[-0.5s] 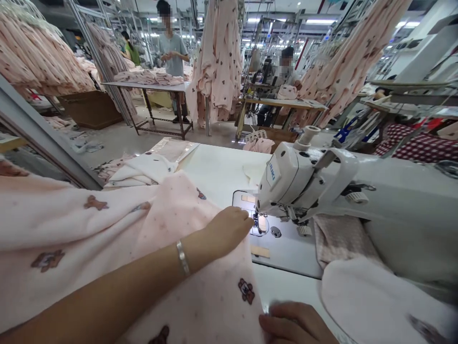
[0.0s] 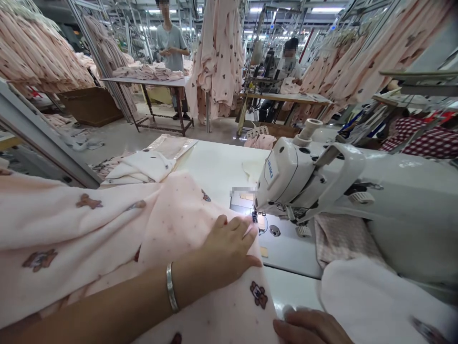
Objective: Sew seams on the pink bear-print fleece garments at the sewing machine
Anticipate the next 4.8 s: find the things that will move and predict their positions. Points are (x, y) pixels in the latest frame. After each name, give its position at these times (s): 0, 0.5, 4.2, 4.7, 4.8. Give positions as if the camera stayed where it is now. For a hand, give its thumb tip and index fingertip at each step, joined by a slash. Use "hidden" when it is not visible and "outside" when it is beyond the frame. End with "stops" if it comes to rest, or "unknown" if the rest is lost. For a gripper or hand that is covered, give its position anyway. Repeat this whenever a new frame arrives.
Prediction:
pink bear-print fleece garment: (143, 239) (152, 227) (115, 253) (51, 231) (109, 229)
left hand: (263, 260)/(258, 230) (259, 245)/(256, 230) (268, 321)/(258, 335) (191, 290)/(197, 295) (217, 236)/(218, 246)

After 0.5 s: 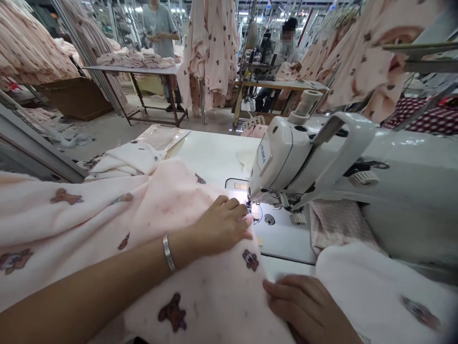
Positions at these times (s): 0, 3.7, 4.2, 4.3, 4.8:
pink bear-print fleece garment: (140, 220) (89, 249) outside (80, 224) (123, 227)
left hand: (253, 233)/(250, 218) (258, 310)/(248, 325) (162, 289)/(173, 292) (203, 225)/(206, 236) (239, 219)/(242, 221)

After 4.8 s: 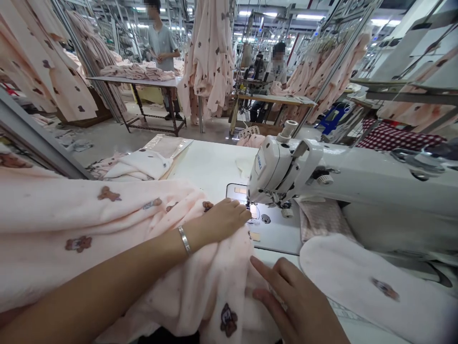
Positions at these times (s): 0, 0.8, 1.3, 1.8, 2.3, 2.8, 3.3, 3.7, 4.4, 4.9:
pink bear-print fleece garment: (143, 225) (145, 225) (151, 216) (157, 218) (162, 205) (161, 203) (160, 202) (165, 202) (163, 212) (161, 211)
left hand: (240, 218)/(243, 221) (251, 255)/(252, 230) (248, 244)/(250, 223) (247, 244)/(246, 240) (245, 212)/(242, 214) (244, 204)/(240, 208) (241, 192)/(244, 190) (242, 204)/(246, 195) (235, 230)/(236, 237) (242, 234)/(240, 235)
right hand: (260, 286)/(250, 260) (265, 218)/(266, 222) (266, 210)/(271, 210) (255, 281)/(245, 276) (253, 242)/(243, 236) (255, 236)/(251, 229) (269, 222)/(266, 224) (250, 243)/(247, 229) (254, 249)/(253, 250) (253, 250)/(249, 251)

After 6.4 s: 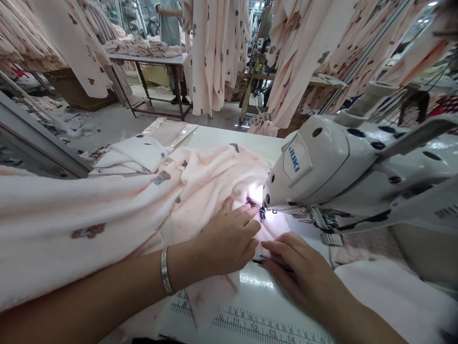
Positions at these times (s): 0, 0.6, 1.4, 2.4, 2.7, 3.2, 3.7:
pink bear-print fleece garment: (157, 212) (159, 208) (158, 207) (159, 208) (159, 208) (161, 204) (153, 231)
left hand: (255, 239)/(256, 232) (257, 234)/(261, 221) (258, 229)/(259, 216) (258, 229)/(253, 236) (260, 228)/(253, 236) (266, 221)/(253, 224) (241, 271)/(234, 250)
right hand: (269, 260)/(262, 247) (279, 253)/(270, 258) (285, 243)/(277, 233) (272, 247)/(263, 242) (301, 218)/(283, 219) (288, 229)/(282, 230) (293, 231)/(285, 223)

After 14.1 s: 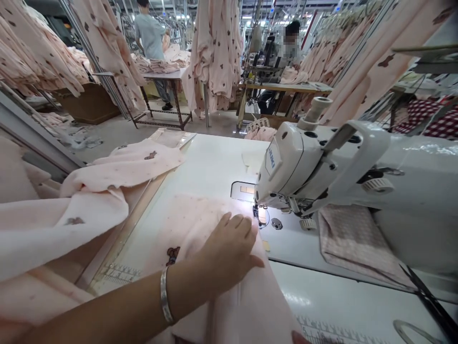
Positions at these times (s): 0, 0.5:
pink bear-print fleece garment: (175, 244) (179, 225)
rounded pink fleece panel: (252, 301) (249, 291)
left hand: (261, 257)/(257, 232) (259, 245)/(260, 222)

